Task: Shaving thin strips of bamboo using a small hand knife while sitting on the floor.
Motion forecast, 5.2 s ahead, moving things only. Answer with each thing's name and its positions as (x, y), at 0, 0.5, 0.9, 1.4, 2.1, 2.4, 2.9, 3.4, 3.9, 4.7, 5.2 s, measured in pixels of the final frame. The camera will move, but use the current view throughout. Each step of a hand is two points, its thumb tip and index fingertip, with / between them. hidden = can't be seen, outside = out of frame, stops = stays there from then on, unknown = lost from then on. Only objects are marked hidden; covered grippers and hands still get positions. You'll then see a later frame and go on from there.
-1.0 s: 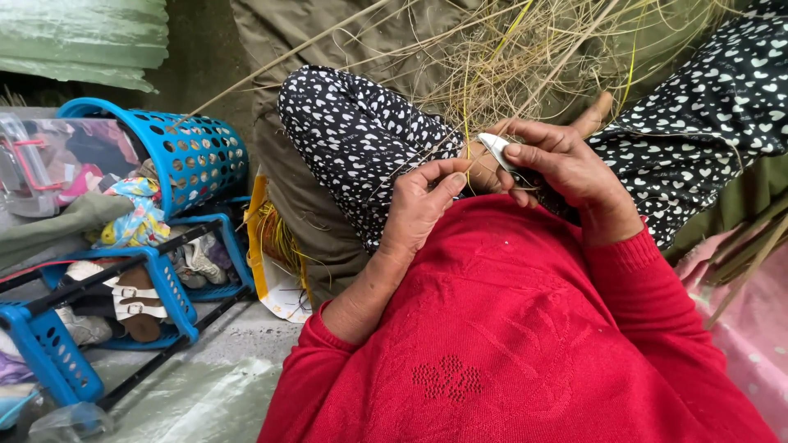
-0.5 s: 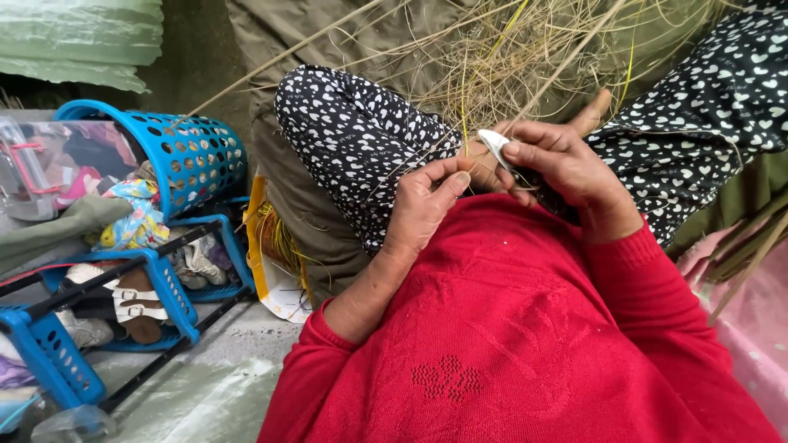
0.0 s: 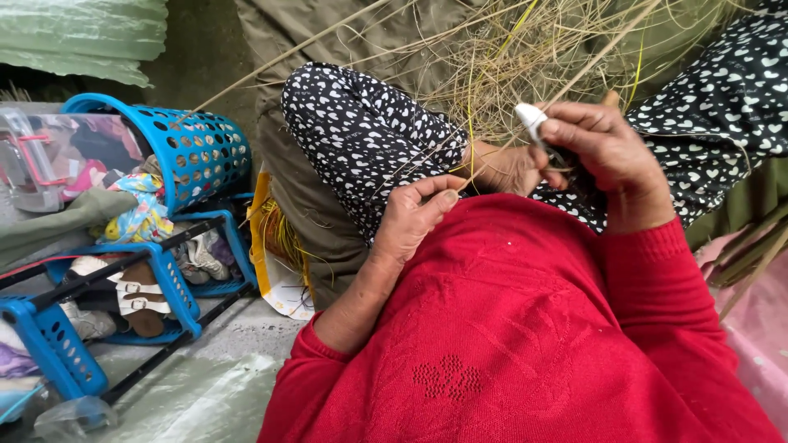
small knife with white-wrapped blade: (554, 149) (624, 107) (525, 171) (511, 172) (519, 174) (549, 182) (514, 198) (549, 182) (576, 160) (613, 155) (694, 108)
long thin bamboo strip: (566, 89) (540, 120) (552, 74) (581, 97) (575, 110) (557, 109) (574, 114) (587, 108) (581, 109) (578, 132) (522, 108)
left hand: (454, 199)/(460, 182) (422, 216)/(428, 201) (443, 170)/(445, 162) (466, 171)/(467, 164) (468, 184)/(468, 175) (466, 194)/(465, 187) (470, 200)/(468, 194) (460, 213)/(462, 205) (446, 218)/(448, 210) (444, 227)/(447, 216) (425, 208)/(426, 202)
right hand: (548, 129)/(527, 115) (620, 70)/(603, 66) (523, 141)/(508, 129) (506, 147)/(489, 145) (521, 151)/(502, 149) (544, 161)/(514, 133) (509, 177)/(488, 176) (549, 153)/(544, 169) (567, 142)/(539, 130) (610, 127)/(578, 119) (692, 75)/(683, 93)

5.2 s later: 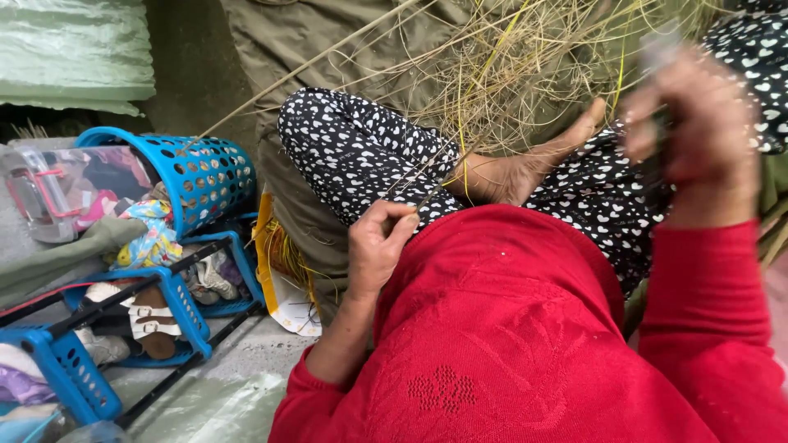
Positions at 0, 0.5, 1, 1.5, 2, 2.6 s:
small knife with white-wrapped blade: (660, 111) (512, 193) (580, 157) (662, 98) (508, 194) (634, 115)
long thin bamboo strip: (499, 121) (567, 122) (546, 143) (480, 104) (544, 105) (531, 144)
left hand: (414, 222)/(415, 216) (448, 213)/(450, 206) (429, 231)/(431, 223) (411, 217)/(416, 211) (441, 213)/(447, 211) (411, 237)/(416, 233)
right hand: (655, 80)/(648, 97) (505, 169)/(490, 181) (574, 131)/(549, 126) (659, 66)/(651, 76) (502, 176)/(482, 181) (648, 63)/(629, 60)

